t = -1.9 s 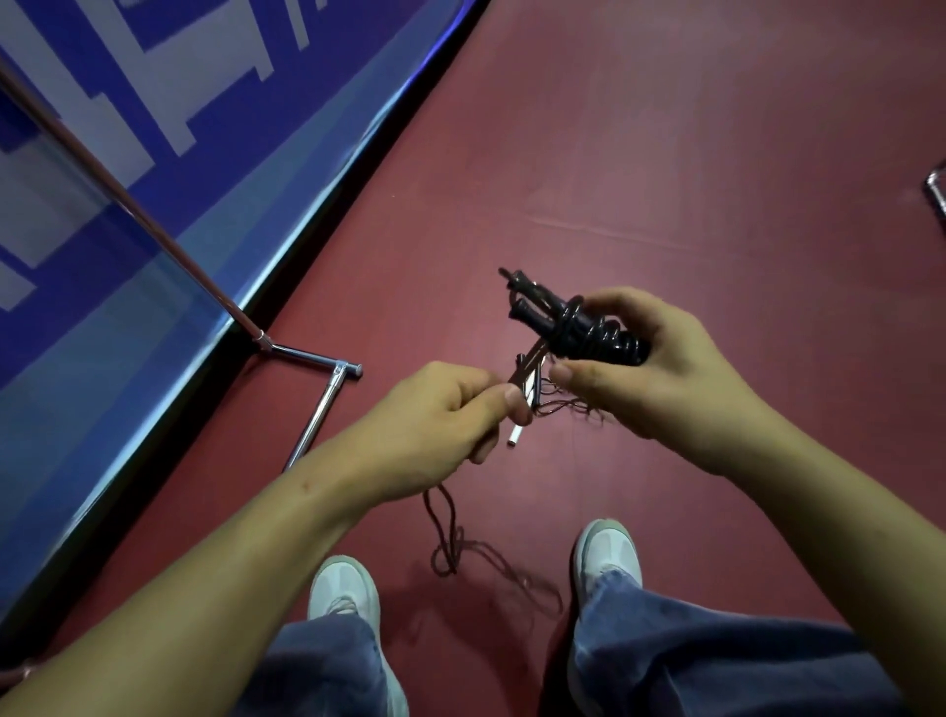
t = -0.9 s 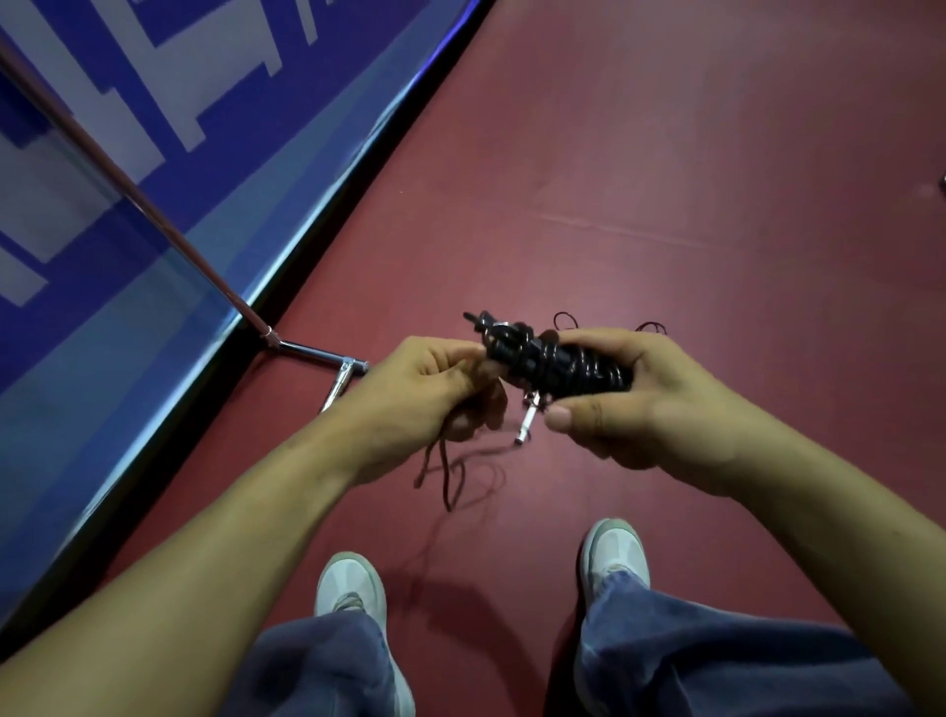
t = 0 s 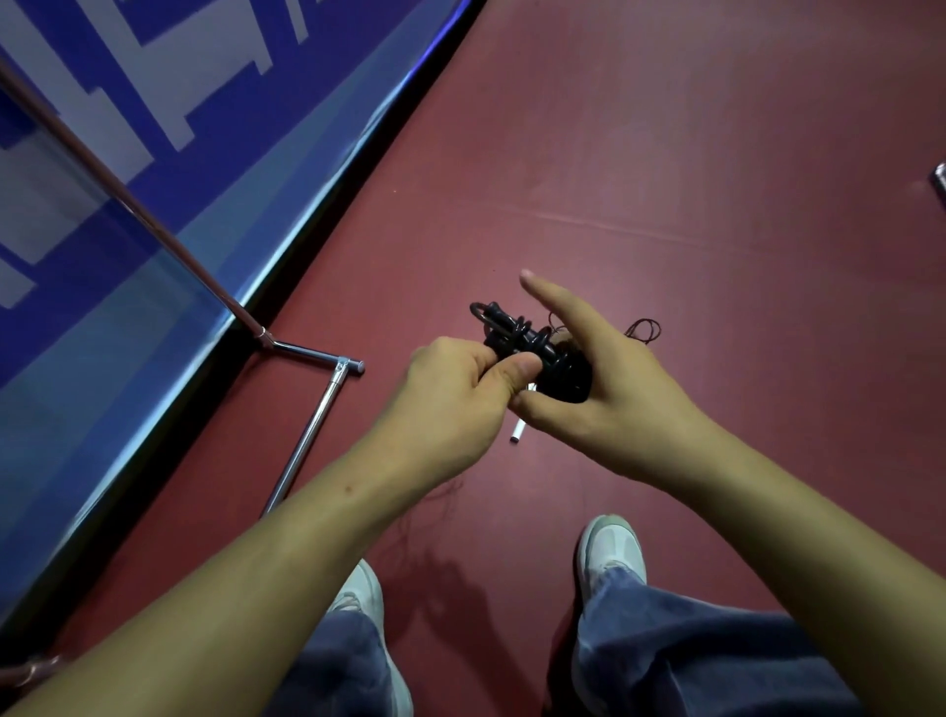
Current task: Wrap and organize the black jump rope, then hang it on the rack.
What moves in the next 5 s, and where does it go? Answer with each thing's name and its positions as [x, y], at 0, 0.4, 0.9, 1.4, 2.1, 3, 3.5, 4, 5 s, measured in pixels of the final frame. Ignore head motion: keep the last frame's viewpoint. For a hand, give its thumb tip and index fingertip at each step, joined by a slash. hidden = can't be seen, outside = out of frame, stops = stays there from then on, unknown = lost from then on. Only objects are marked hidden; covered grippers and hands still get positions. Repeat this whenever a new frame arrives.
black jump rope: [547, 362] [545, 363] [552, 368] [511, 465] [536, 362] [506, 465] [556, 343] [543, 445] [587, 349]
left hand: [528, 353]/[497, 409] [498, 385]/[467, 418] [494, 417]/[452, 440] [473, 401]/[465, 397] [513, 395]/[536, 444] [483, 441]/[470, 419] [524, 398]/[545, 435] [508, 399]/[497, 396] [533, 461]/[491, 491]
right hand: [515, 388]/[514, 289] [525, 388]/[513, 329] [532, 394]/[530, 343] [513, 503]/[471, 453] [510, 390]/[508, 328] [499, 511]/[516, 448] [527, 377]/[536, 322] [542, 486]/[549, 428] [560, 376]/[613, 349]

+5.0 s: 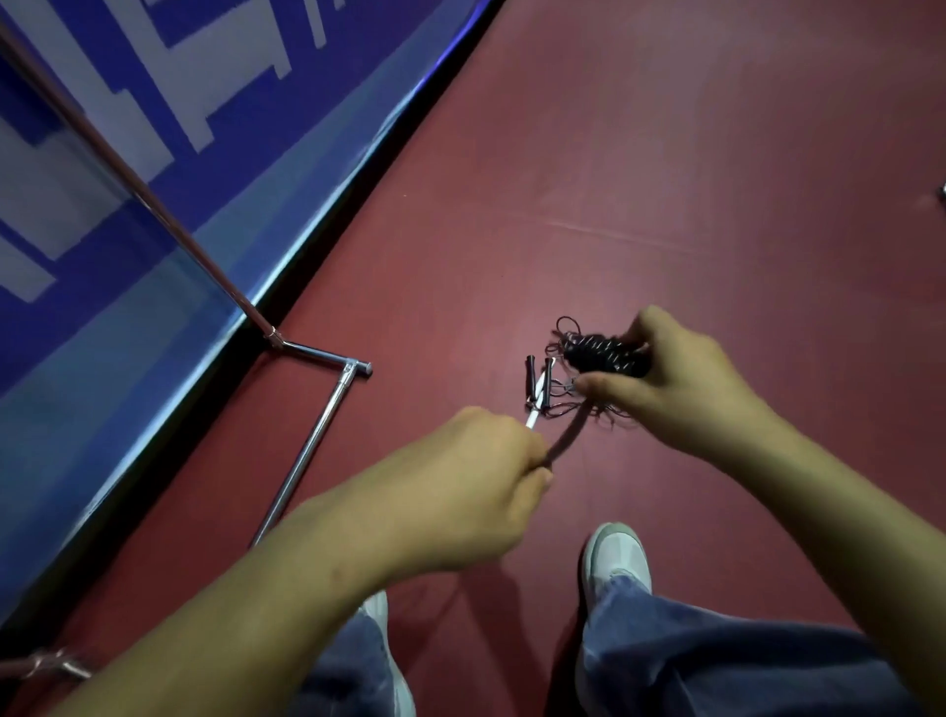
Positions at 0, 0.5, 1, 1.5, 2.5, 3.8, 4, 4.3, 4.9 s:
black jump rope: [606, 356] [511, 490] [545, 370] [583, 355] [560, 353] [565, 388] [530, 386] [584, 329] [545, 378]
left hand: [553, 466]/[511, 494] [505, 371]/[494, 372] [509, 402]/[502, 439] [486, 415]/[484, 441] [487, 358]/[502, 407] [480, 352]/[508, 369] [484, 372]/[490, 381] [526, 367]/[497, 420] [502, 401]/[467, 445]
right hand: [577, 383]/[630, 357] [520, 429]/[566, 473] [547, 386]/[547, 355] [578, 363]/[611, 362] [531, 371]/[558, 361] [554, 365]/[500, 327] [506, 431]/[467, 347] [545, 362]/[541, 321] [500, 424]/[524, 370]

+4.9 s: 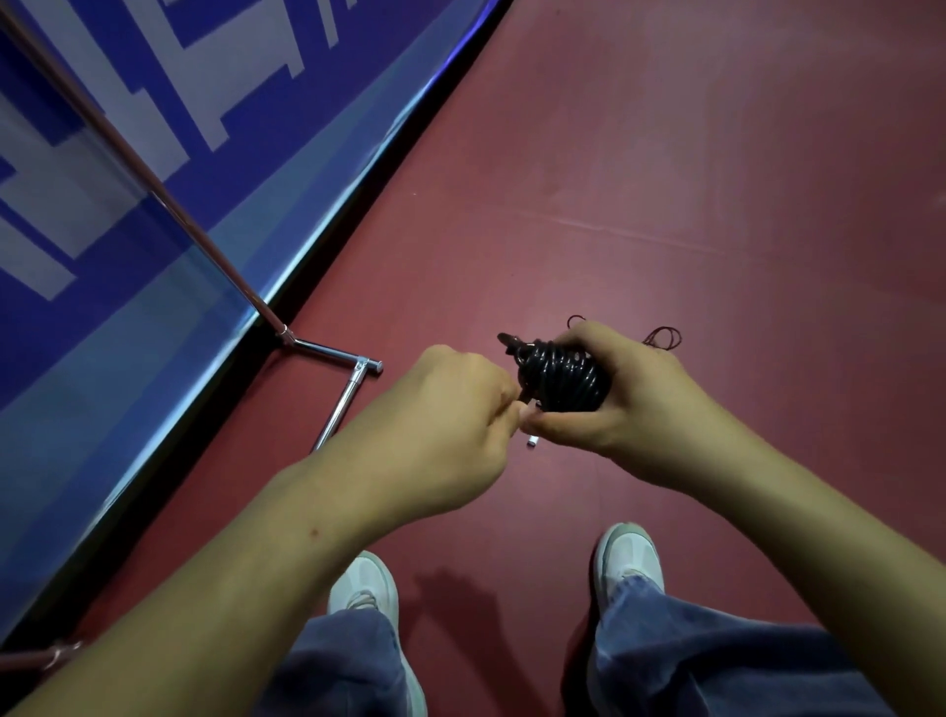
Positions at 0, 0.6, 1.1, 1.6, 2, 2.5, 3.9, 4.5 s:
black jump rope: [565, 377] [566, 377] [564, 367] [567, 357] [575, 343] [570, 367] [567, 376] [546, 398]
left hand: [521, 400]/[487, 444] [514, 339]/[517, 353] [539, 319]/[524, 343] [505, 314]/[513, 332] [491, 310]/[489, 297] [534, 331]/[532, 301] [533, 341]/[510, 342] [525, 313]/[532, 330]
right hand: [520, 423]/[543, 368] [512, 415]/[543, 382] [512, 401]/[547, 368] [530, 377]/[564, 368] [515, 366]/[564, 351] [518, 397]/[562, 371] [523, 412]/[566, 384] [507, 433]/[538, 410]

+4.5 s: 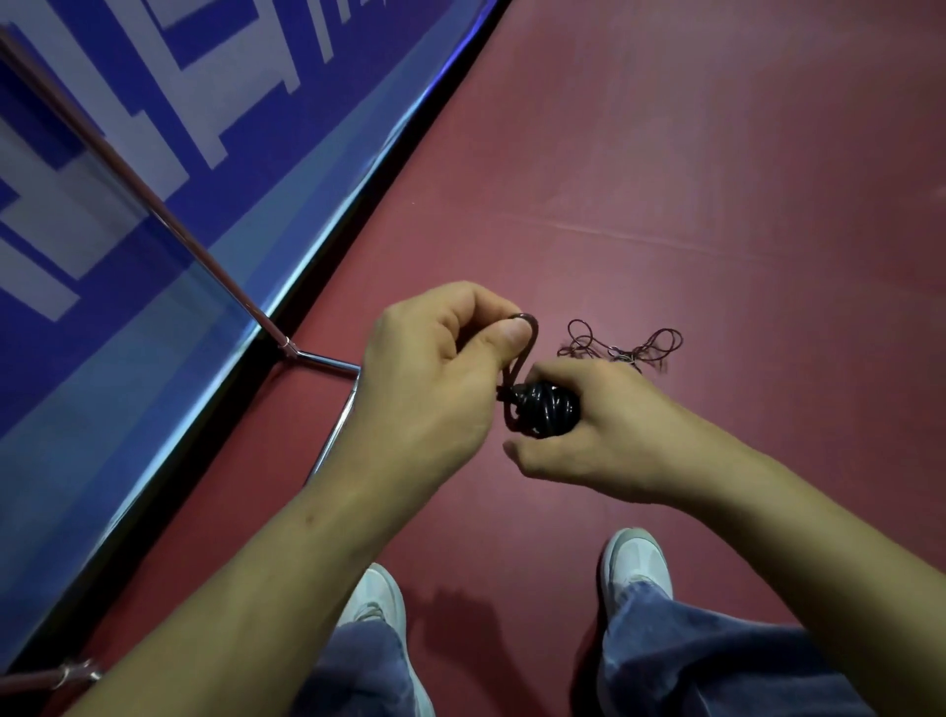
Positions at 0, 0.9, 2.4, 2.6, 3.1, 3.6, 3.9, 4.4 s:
black jump rope: [544, 408] [512, 379] outside outside outside hidden hidden hidden
left hand: [519, 325]/[527, 342] [442, 228]/[451, 235] unknown
right hand: [506, 445]/[537, 420] [454, 419]/[476, 378] outside outside outside [504, 276]/[537, 290] [591, 381]/[593, 389] [592, 424]/[587, 421]

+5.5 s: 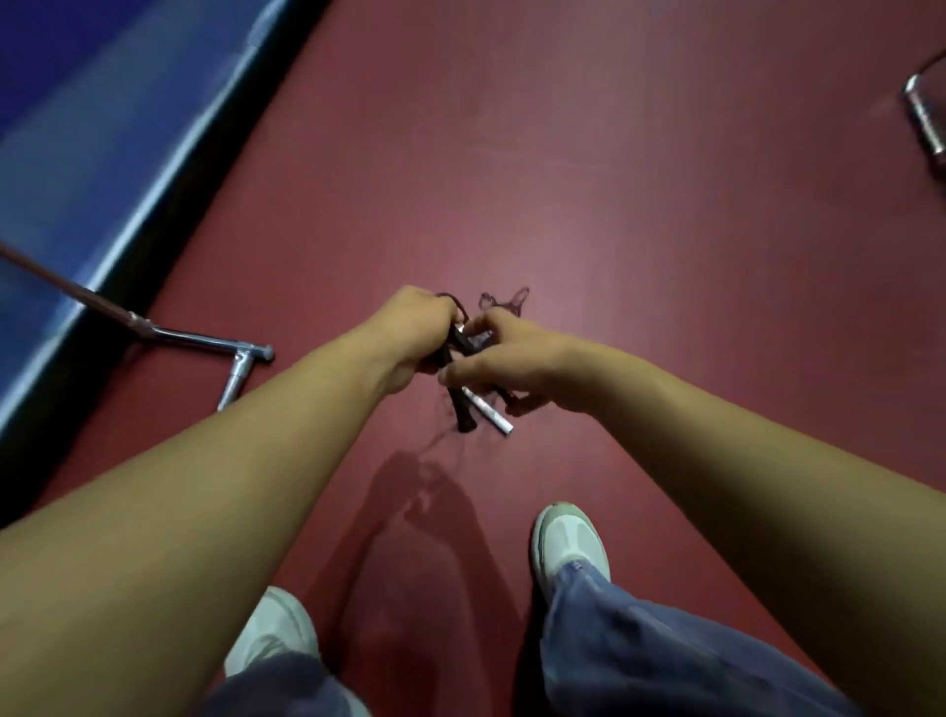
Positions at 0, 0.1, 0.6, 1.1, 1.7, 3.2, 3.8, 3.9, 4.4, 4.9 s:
gray jump rope with white handles: [485, 402] [465, 460] hidden hidden hidden hidden hidden hidden hidden hidden
left hand: [452, 328]/[469, 333] [439, 310]/[453, 314] [360, 303]/[363, 325] [319, 269]/[314, 259] [307, 332]/[310, 364] [365, 453]/[389, 448] [460, 332]/[472, 399] [463, 356]/[430, 437] [393, 311]/[441, 326] [512, 465]/[471, 300]
right hand: [437, 376]/[455, 343] [412, 397]/[431, 381] [380, 426]/[368, 422] [320, 396]/[321, 413] [295, 307]/[333, 366] [441, 191]/[453, 254] [450, 195]/[455, 276] [469, 195]/[499, 279] [412, 260]/[411, 298] [398, 194]/[365, 253]

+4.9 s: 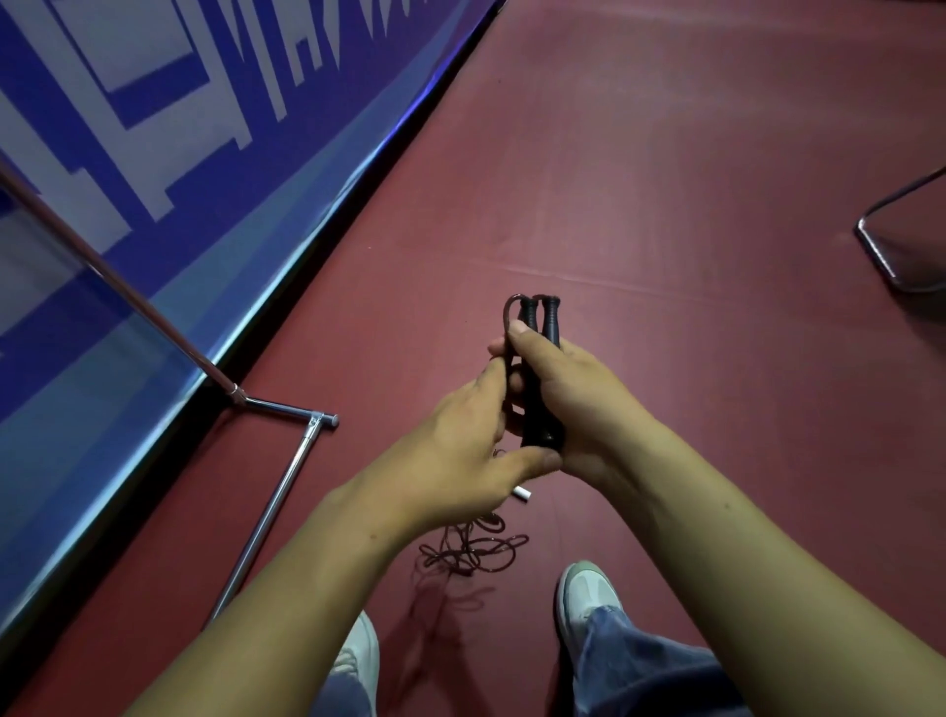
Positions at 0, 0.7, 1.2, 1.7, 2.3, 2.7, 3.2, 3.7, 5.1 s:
black jump rope with dark brown cord: [538, 373] [533, 369] [529, 365] [593, 325] [559, 357] [514, 480] [430, 467] [551, 342] [557, 324]
left hand: [558, 451]/[536, 373] [555, 435]/[514, 336] [543, 427]/[523, 383] [542, 441]/[522, 455] [528, 472]/[502, 484] [494, 455]/[481, 449] [428, 400]/[430, 419] [514, 473]/[512, 514] [449, 461]/[414, 486]
right hand: [507, 326]/[487, 350] [506, 323]/[485, 350] [493, 359]/[484, 352] [559, 321]/[558, 315] [540, 364]/[528, 349] [477, 370]/[479, 487] [437, 528]/[427, 475] [531, 371]/[543, 386] [549, 344]/[544, 345]

